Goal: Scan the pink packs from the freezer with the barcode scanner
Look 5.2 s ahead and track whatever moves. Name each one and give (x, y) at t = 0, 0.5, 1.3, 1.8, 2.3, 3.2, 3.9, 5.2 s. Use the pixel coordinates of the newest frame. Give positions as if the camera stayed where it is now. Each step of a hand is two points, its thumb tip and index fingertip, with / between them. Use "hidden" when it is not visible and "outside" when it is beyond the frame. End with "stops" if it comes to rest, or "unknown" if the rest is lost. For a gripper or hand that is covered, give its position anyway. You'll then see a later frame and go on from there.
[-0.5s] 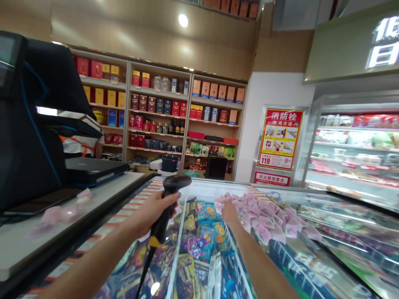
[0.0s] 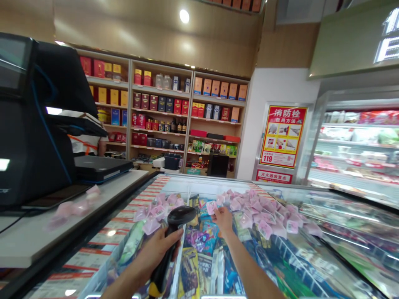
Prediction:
black and yellow barcode scanner: (173, 233) (166, 227) (146, 214) (165, 216) (174, 221) (156, 220) (172, 225) (161, 230)
small pink pack: (212, 208) (206, 208) (159, 212) hidden hidden hidden hidden hidden
small pink pack: hidden hidden hidden (217, 202) (217, 206) (199, 208) hidden hidden
left hand: (185, 227)/(179, 243) (178, 220)/(173, 237) (156, 212)/(155, 226) (176, 211)/(171, 230) (184, 217)/(180, 235) (168, 215)/(163, 233) (183, 218)/(178, 236) (175, 224)/(168, 240)
right hand: (215, 210)/(216, 211) (210, 209)/(210, 211) (164, 199)/(163, 196) (216, 206)/(214, 203) (222, 211)/(220, 205) (201, 214)/(202, 199) (232, 222)/(224, 211) unknown

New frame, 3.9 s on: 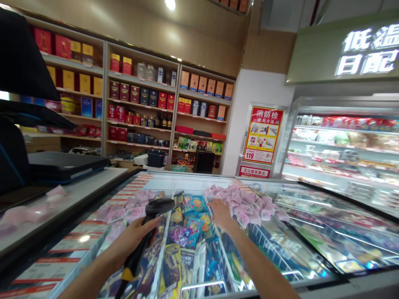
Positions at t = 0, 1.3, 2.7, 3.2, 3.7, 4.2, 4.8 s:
black and yellow barcode scanner: (150, 223) (138, 229) (147, 232) (139, 234) (125, 226) (142, 219) (151, 227)
small pink pack: hidden hidden (208, 198) (188, 204) (171, 204) hidden hidden
left hand: (163, 215)/(157, 233) (153, 222)/(146, 238) (160, 227)/(153, 242) (153, 231)/(147, 247) (141, 223)/(133, 237) (153, 216)/(144, 233) (160, 225)/(153, 239)

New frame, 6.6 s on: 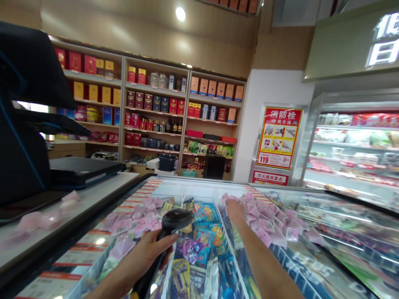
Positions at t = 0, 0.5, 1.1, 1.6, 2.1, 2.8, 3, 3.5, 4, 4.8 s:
black and yellow barcode scanner: (166, 237) (151, 254) (145, 245) (161, 232) (168, 228) (157, 247) (147, 244) (156, 232) (168, 223) (159, 255)
small pink pack: (229, 202) (205, 215) (194, 217) (181, 225) (181, 225) hidden hidden hidden hidden hidden
small pink pack: hidden hidden hidden hidden (227, 201) (202, 212) (194, 216) hidden hidden hidden
small pink pack: hidden hidden hidden hidden hidden (225, 198) (225, 198) (225, 198) (226, 196) (203, 219)
left hand: (179, 233)/(170, 252) (168, 250)/(158, 269) (163, 239)/(154, 256) (178, 226)/(169, 244) (181, 226)/(174, 244) (173, 244)/(163, 266) (166, 236)/(157, 256) (170, 228)/(163, 246) (178, 224)/(171, 239) (175, 253)/(166, 272)
right hand: (229, 206)/(226, 203) (211, 207)/(210, 206) (199, 211)/(198, 208) (195, 205)/(194, 200) (230, 201)/(226, 202) (208, 213)/(207, 212) (201, 215)/(199, 214) (194, 206)/(192, 202) (226, 201)/(223, 200) (211, 226)/(208, 206)

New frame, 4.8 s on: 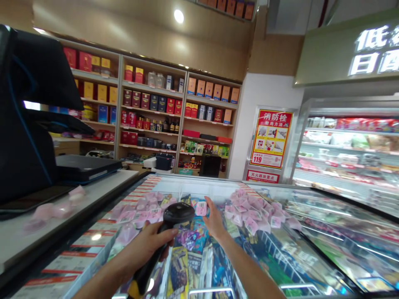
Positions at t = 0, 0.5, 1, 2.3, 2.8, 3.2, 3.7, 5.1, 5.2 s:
black and yellow barcode scanner: (167, 230) (151, 225) (153, 225) (165, 236) (138, 228) (153, 229) (174, 232) (151, 229) (156, 228)
small pink pack: (201, 208) (189, 208) hidden hidden hidden hidden hidden hidden hidden
small pink pack: hidden hidden hidden (205, 209) (186, 208) (184, 208) hidden hidden hidden
small pink pack: hidden hidden hidden hidden hidden hidden (236, 211) (180, 208) hidden
left hand: (180, 228)/(173, 243) (167, 219)/(159, 236) (168, 221)/(161, 238) (179, 234)/(171, 249) (155, 224)/(147, 238) (168, 224)/(161, 241) (188, 229)/(180, 244) (166, 225)/(159, 241) (171, 226)/(163, 242)
right hand: (207, 216)/(204, 198) (193, 216)/(193, 200) (193, 211)/(192, 196) (209, 215)/(208, 198) (187, 214)/(190, 199) (184, 219)/(186, 199) (234, 217)/(235, 213) (180, 211)/(176, 203) (181, 211)/(178, 204)

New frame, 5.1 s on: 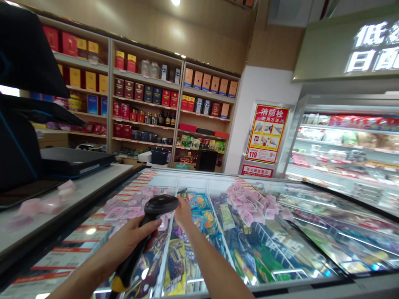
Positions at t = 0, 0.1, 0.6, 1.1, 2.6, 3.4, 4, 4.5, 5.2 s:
black and yellow barcode scanner: (149, 223) (153, 222) (189, 229) (190, 234) (187, 224) (175, 230) (146, 228) (164, 226) (186, 231)
small pink pack: hidden hidden (246, 210) (228, 210) hidden hidden hidden hidden hidden
small pink pack: hidden hidden hidden hidden (237, 200) (216, 200) (186, 204) hidden hidden
left hand: (164, 218)/(157, 235) (169, 220)/(161, 235) (203, 227)/(196, 240) (204, 232)/(196, 245) (203, 223)/(195, 236) (189, 226)/(181, 244) (163, 222)/(156, 236) (180, 223)/(173, 237) (201, 229)/(194, 245)
right hand: (178, 204)/(174, 197) (178, 204)/(175, 197) (247, 213)/(246, 206) (232, 208)/(230, 208) (238, 205)/(238, 199) (216, 203)/(217, 196) (186, 208)/(186, 205) (199, 210)/(199, 195) (236, 211)/(238, 203)

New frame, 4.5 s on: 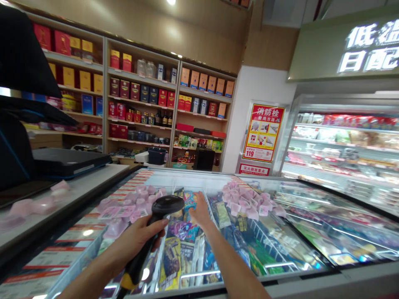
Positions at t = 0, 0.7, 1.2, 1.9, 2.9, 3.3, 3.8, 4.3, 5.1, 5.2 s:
black and yellow barcode scanner: (155, 223) (177, 228) (183, 226) (164, 216) (177, 224) (174, 223) (156, 217) (160, 217) (192, 218) (195, 217)
small pink pack: hidden (231, 204) (216, 203) (183, 205) hidden hidden hidden hidden hidden hidden
small pink pack: hidden hidden hidden hidden (215, 201) (207, 204) (188, 200) hidden hidden hidden
left hand: (171, 220)/(165, 233) (191, 225)/(185, 240) (197, 222)/(190, 236) (178, 210)/(174, 225) (191, 220)/(184, 236) (189, 218)/(183, 234) (170, 214)/(165, 229) (173, 213)/(170, 227) (206, 216)/(199, 225) (207, 214)/(201, 223)
right hand: (194, 208)/(194, 194) (230, 209)/(231, 201) (217, 209)/(220, 196) (182, 206)/(185, 198) (218, 206)/(218, 203) (208, 208)/(210, 202) (190, 205)/(190, 198) (191, 204)/(190, 192) (236, 202)/(233, 199) (234, 205)/(233, 200)

